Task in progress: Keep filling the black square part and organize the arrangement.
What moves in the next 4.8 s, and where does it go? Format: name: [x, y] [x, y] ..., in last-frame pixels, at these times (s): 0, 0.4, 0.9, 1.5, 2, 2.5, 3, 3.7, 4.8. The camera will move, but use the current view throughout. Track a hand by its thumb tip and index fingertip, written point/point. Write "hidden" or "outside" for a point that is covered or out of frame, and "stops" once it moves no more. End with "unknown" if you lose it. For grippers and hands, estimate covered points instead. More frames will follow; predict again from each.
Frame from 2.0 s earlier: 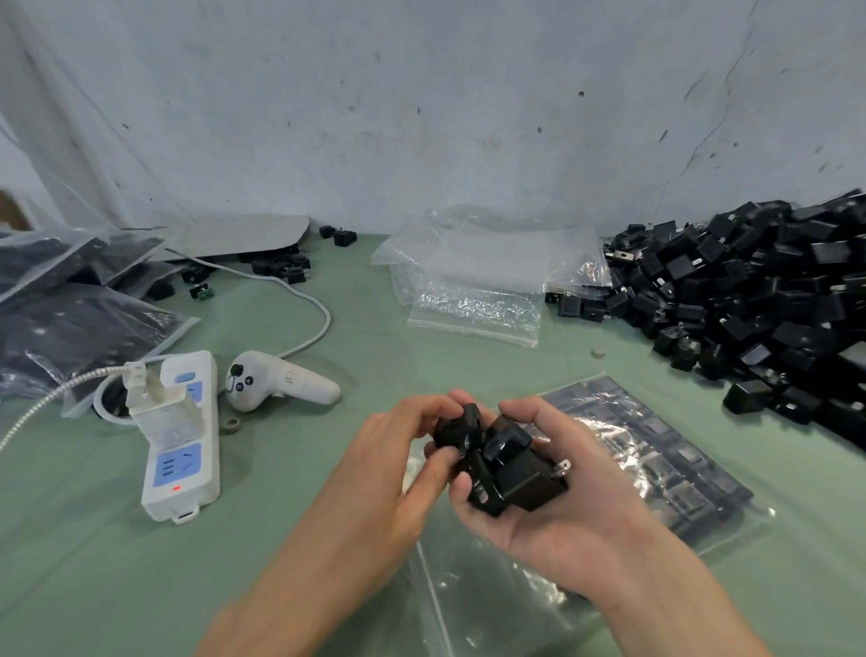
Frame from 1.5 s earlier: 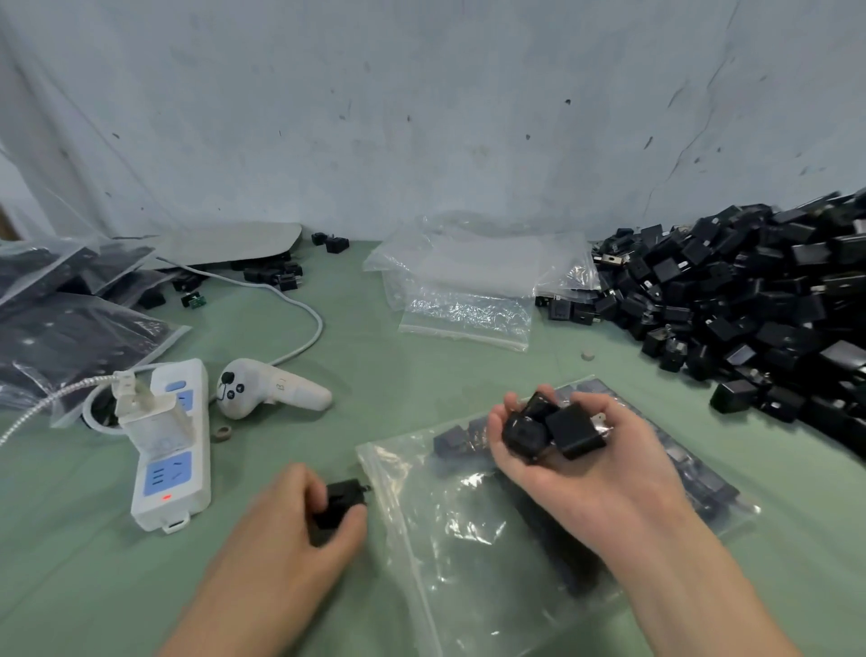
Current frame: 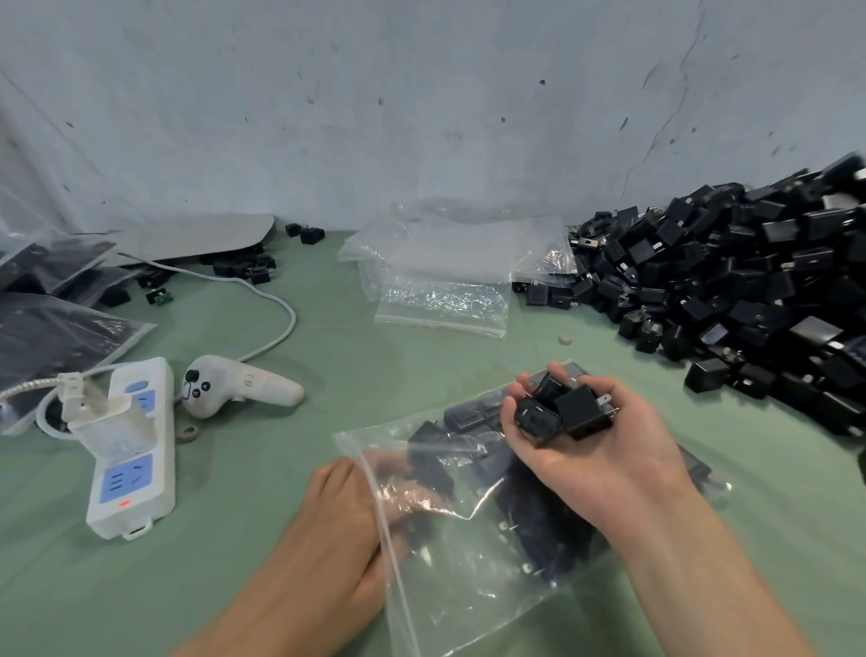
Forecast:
black square charger: [536, 420] [541, 420] [535, 424] [437, 448] [306, 502] [353, 544] [408, 549] [444, 504] hidden
black square charger: [583, 412] [589, 412] [581, 414] [490, 431] [508, 431] [547, 415] [561, 413] [562, 421] [353, 420]
black square charger: [549, 389] [555, 388] [548, 391] [458, 408] [475, 408] [516, 392] [531, 391] [538, 392] [433, 484]
left hand: [403, 535]/[436, 513] [399, 508]/[428, 487] [402, 527]/[433, 471] [454, 477]/[447, 417] [292, 454]/[309, 485] [379, 598]/[369, 528] [398, 582]/[408, 517] [462, 529]/[441, 501] [371, 444]/[359, 397]
right hand: [567, 374]/[550, 359] [570, 374]/[556, 360] [566, 378]/[547, 358] [476, 391]/[449, 371] [489, 388]/[468, 372] [532, 374]/[510, 358] [544, 373]/[522, 355] [549, 376]/[513, 378] [386, 420]/[363, 432]

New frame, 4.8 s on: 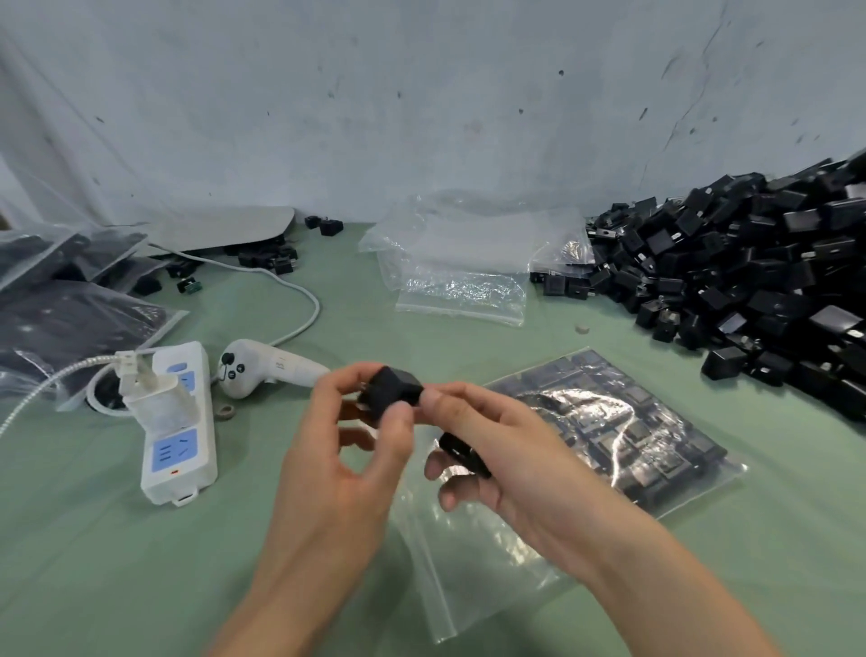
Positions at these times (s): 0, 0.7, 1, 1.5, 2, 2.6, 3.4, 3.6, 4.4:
clear zip bag of black chargers: [582, 447] [582, 447] [582, 447] [542, 484] [540, 478] [528, 483] stops
black square charger: [391, 393] [398, 494] [431, 529] [479, 515] [505, 503] hidden hidden hidden hidden
black square charger: [464, 454] [558, 413] [561, 408] [569, 409] [562, 398] [469, 372] [396, 533] [440, 551] [508, 552]
left hand: [410, 414]/[397, 372] [437, 520]/[437, 515] [447, 561]/[454, 505] [476, 554]/[485, 507] [508, 532]/[471, 511] [407, 399]/[425, 393] [394, 505]/[419, 497] [434, 540]/[448, 518] [494, 571]/[474, 541]
right hand: [421, 394]/[398, 406] [535, 375]/[522, 364] [543, 373]/[527, 361] [552, 380]/[537, 365] [562, 377]/[546, 351] [430, 397]/[457, 310] [528, 392]/[515, 357] stops

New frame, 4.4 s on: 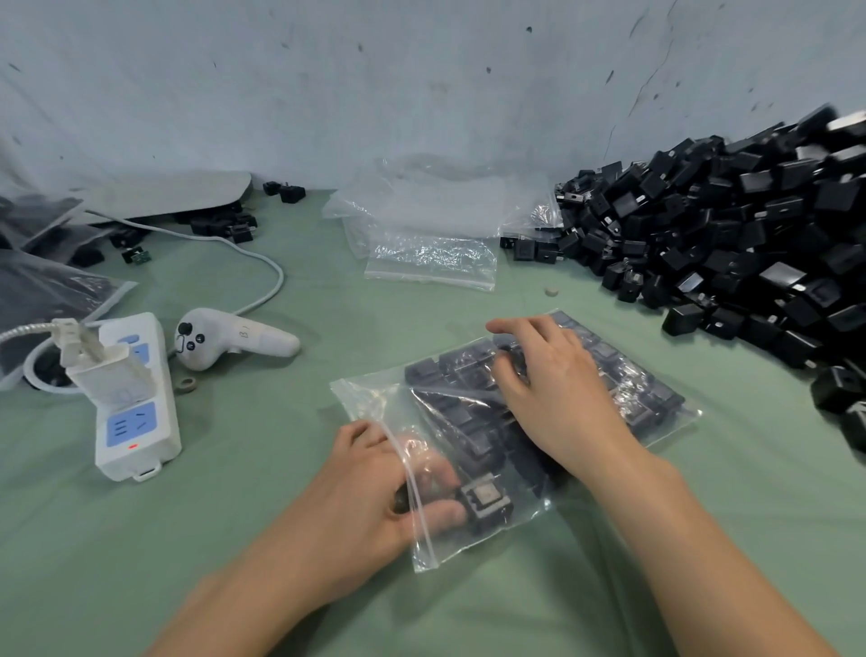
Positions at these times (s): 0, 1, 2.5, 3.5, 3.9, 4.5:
black square charger: [484, 500] [504, 484] stops
black square charger: hidden hidden hidden hidden [748, 347] [710, 343]
black square charger: hidden hidden hidden [795, 315] [834, 336] [790, 340]
black square charger: hidden hidden hidden hidden [791, 347] [749, 350]
black square charger: hidden hidden hidden [717, 353] [757, 370] [727, 373]
left hand: [471, 519]/[451, 494] [625, 329]/[611, 299] [718, 322]/[682, 298] [837, 277]/[791, 279] [738, 325]/[703, 298] [688, 323]/[681, 319]
right hand: [502, 352]/[489, 323] [708, 333]/[705, 310] [746, 354]/[733, 344] [771, 306]/[744, 289] [850, 319]/[809, 313] [814, 317]/[760, 321]

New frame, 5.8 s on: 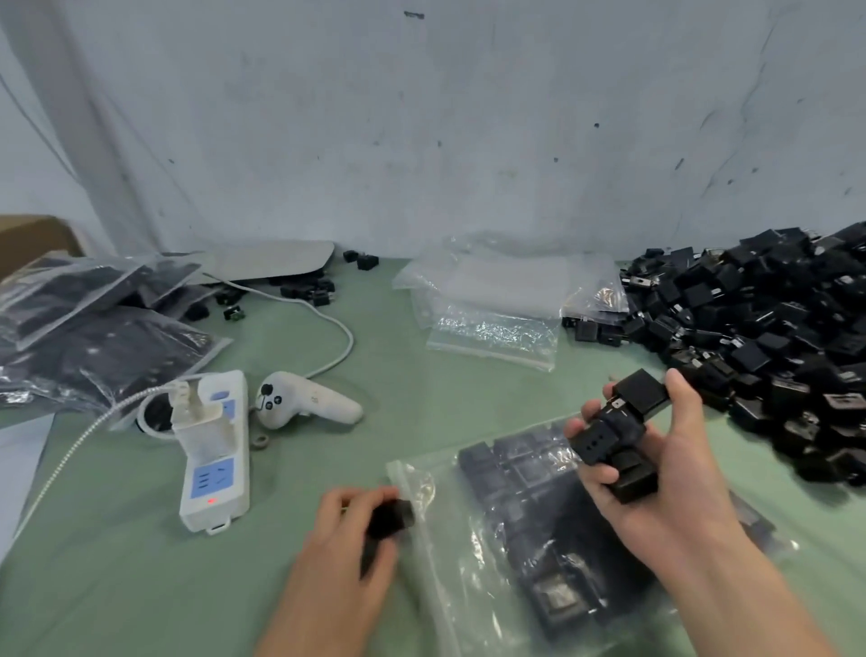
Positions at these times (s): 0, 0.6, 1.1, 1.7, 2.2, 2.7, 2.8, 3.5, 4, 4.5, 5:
black square charger: [388, 519] [410, 533] [441, 523] [450, 470] hidden hidden hidden hidden hidden hidden hidden
black square charger: [595, 440] [585, 449] [584, 450] [577, 458] [521, 481] [383, 518] [349, 547] [422, 550] [449, 529] [456, 505] hidden
black square charger: [640, 394] [631, 405] [632, 407] [621, 411] [569, 416] [607, 440] [623, 430] [623, 413] [622, 411] [608, 417] [553, 413]
black square charger: [621, 423] [611, 433] [612, 435] [603, 440] [553, 456] [590, 477] [604, 467] [600, 441] [598, 438] [584, 443] [550, 451]
black square charger: [631, 477] [620, 485] [619, 488] [612, 492] [565, 521] [587, 543] [603, 533] [603, 491] [604, 488] [594, 493] [564, 505]
left hand: [392, 540]/[407, 495] [422, 574]/[405, 559] [429, 584]/[444, 562] [459, 535]/[470, 472] [499, 489]/[494, 482] [373, 488]/[403, 492] [373, 518]/[371, 513] [436, 589]/[407, 492] [448, 554]/[427, 540] [465, 517]/[430, 491] [389, 487]/[408, 487]
right hand: [659, 366]/[600, 393] [646, 378]/[592, 406] [648, 381]/[595, 407] [637, 383]/[581, 414] [584, 384]/[528, 425] [624, 414]/[576, 442] [646, 405]/[593, 434] [644, 388]/[592, 410] [638, 393]/[586, 409] [622, 398]/[572, 415] [588, 381]/[521, 424]

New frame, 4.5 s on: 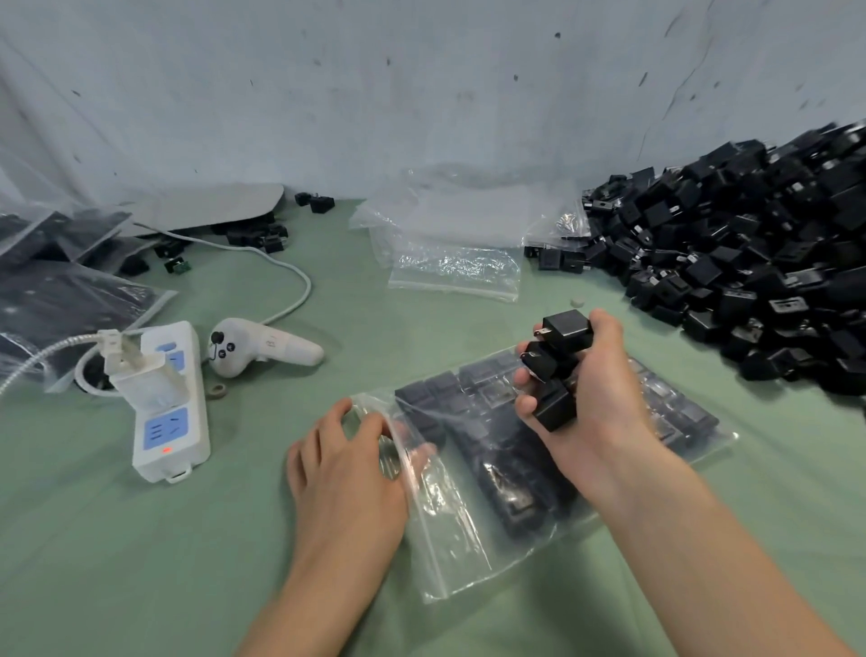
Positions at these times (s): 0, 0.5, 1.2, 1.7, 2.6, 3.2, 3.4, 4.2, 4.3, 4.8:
black square charger: [567, 332] [512, 331] [358, 428] [401, 489] [447, 448] hidden hidden hidden hidden hidden
black square charger: [544, 359] [510, 366] [435, 404] [528, 363] [493, 345] [362, 416] [351, 478] [430, 515] [438, 515] [463, 488]
black square charger: [553, 405] [524, 415] hidden hidden [534, 428] [540, 411] [542, 405] [527, 352] [524, 352] [511, 339]
left hand: [430, 440]/[396, 421] [351, 417]/[369, 415] [362, 424]/[350, 417] [408, 529]/[385, 513] [405, 473]/[376, 493] [354, 434]/[372, 422] [354, 504]/[343, 477] [421, 559]/[405, 532] [425, 550]/[409, 539] [436, 519]/[441, 511]
right hand: [580, 311]/[531, 332] [544, 293]/[480, 344] [377, 415]/[362, 359] [504, 359]/[483, 336] [477, 354]/[484, 323] [370, 441]/[375, 339] [511, 340]/[496, 340] [524, 340]/[518, 335] [520, 342]/[518, 334] [512, 326]/[506, 320]

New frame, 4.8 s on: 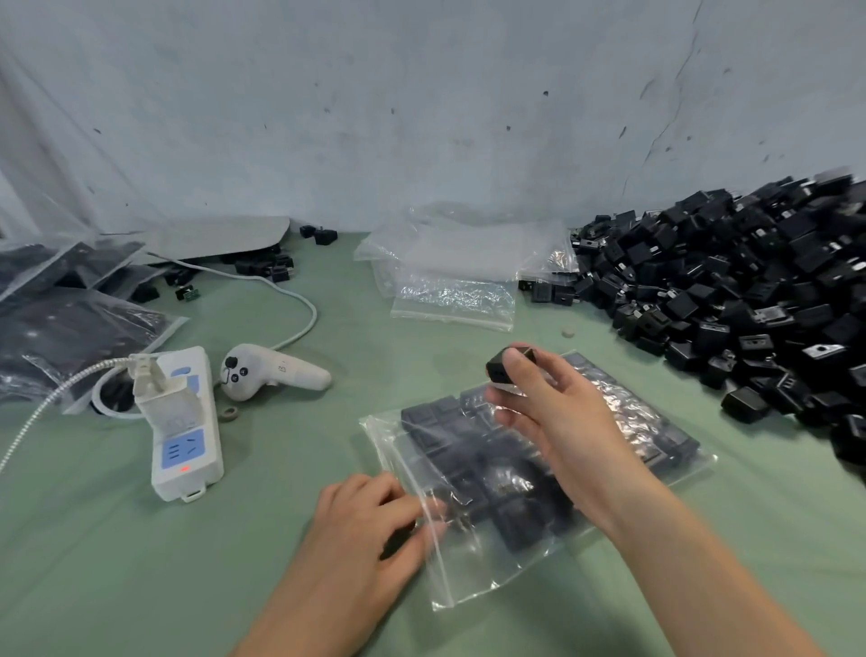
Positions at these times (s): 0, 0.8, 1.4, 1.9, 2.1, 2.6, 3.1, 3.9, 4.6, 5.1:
black square charger: [510, 366] [387, 437] [405, 534] [427, 552] [420, 549] [403, 528] [444, 556] [487, 546] hidden hidden
left hand: [443, 531]/[446, 527] [402, 472]/[389, 429] [403, 578]/[419, 501] [431, 585]/[432, 518] [416, 585]/[428, 527] [401, 559]/[408, 512] [439, 588]/[432, 530] [347, 462]/[370, 489] [682, 416]/[663, 359] [773, 415]/[745, 350]
right hand: [511, 354]/[505, 348] [426, 454]/[413, 374] [498, 402]/[477, 368] [480, 418]/[459, 388] [451, 461]/[424, 427] [458, 488]/[427, 446] [455, 490]/[426, 451] [495, 421]/[470, 394] [712, 389]/[700, 370] [785, 387]/[798, 371]

